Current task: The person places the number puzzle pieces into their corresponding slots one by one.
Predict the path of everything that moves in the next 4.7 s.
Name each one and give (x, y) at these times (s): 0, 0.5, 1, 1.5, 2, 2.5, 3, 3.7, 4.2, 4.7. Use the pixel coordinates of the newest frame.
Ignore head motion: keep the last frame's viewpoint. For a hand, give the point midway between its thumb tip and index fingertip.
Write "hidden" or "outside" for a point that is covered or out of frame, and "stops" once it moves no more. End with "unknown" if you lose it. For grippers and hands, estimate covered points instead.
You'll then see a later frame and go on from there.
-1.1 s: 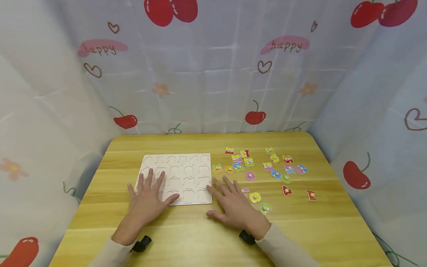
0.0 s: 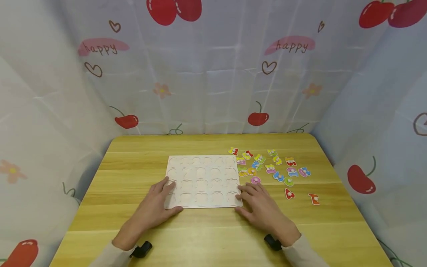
pink number 0 piece: (256, 180) (256, 180) (254, 179) (239, 167) (207, 164) (182, 163) (178, 162) stops
right hand: (238, 203) (254, 185) (256, 181) (240, 168) (207, 165) (182, 162) (177, 164) (191, 164) (219, 164) (259, 174)

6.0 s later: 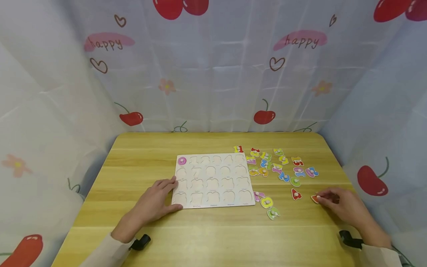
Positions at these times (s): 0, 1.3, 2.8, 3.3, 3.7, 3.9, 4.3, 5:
red-orange number 1 piece: (316, 199) (247, 164) (193, 161) stops
right hand: (319, 197) (248, 166) (194, 161) (201, 162) (214, 161) (230, 162) (258, 163) (277, 174)

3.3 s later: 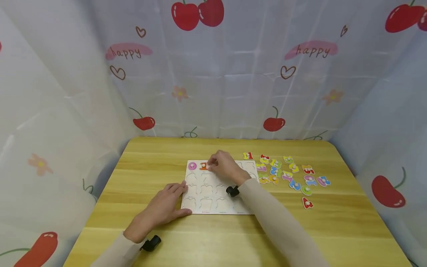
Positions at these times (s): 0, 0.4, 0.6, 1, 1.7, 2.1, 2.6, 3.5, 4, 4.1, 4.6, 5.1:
blue number 2 piece: (295, 185) (295, 185) (295, 185) hidden hidden hidden (295, 186) (270, 172) (243, 168) (236, 169) (220, 166) (215, 166)
right hand: (210, 167) (224, 167) (239, 167) (268, 170) (287, 182) (292, 185) (295, 188) (272, 172) (244, 168) (238, 168) (221, 166) (216, 165)

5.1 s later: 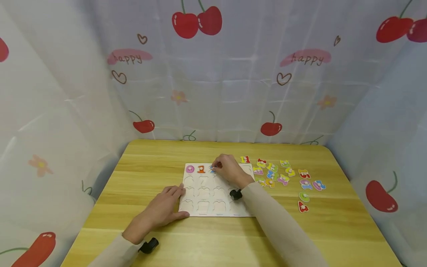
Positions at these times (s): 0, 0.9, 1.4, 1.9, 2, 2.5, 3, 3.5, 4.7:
green number 3 piece: (278, 225) (278, 225) (278, 225) (278, 225) (278, 225) (278, 225) (277, 222) (275, 211) (250, 182)
right hand: (214, 169) (213, 169) (224, 167) (253, 171) (259, 173) (275, 199) (272, 222) (276, 211) (251, 183)

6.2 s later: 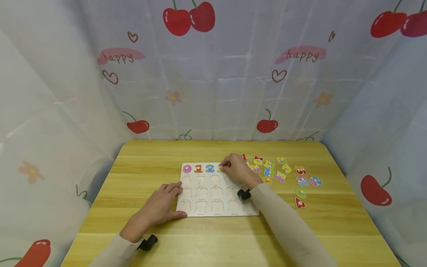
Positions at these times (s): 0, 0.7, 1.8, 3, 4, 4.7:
red number 4 piece: (300, 203) (300, 203) (300, 203) (297, 201) (257, 176) (234, 169)
right hand: (222, 168) (231, 168) (292, 194) (297, 202) (258, 176) (236, 169)

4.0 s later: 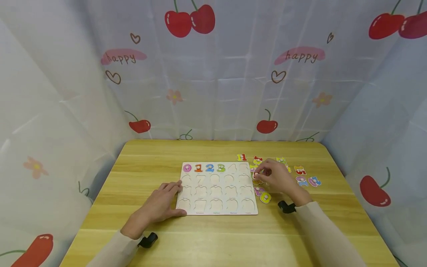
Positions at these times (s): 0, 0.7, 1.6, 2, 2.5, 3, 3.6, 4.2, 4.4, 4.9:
red number 4 piece: (256, 175) (234, 168) stops
right hand: (257, 176) (236, 168) (233, 169) (240, 169) (257, 170) (283, 176) (288, 189) (281, 186) (277, 185) (268, 185)

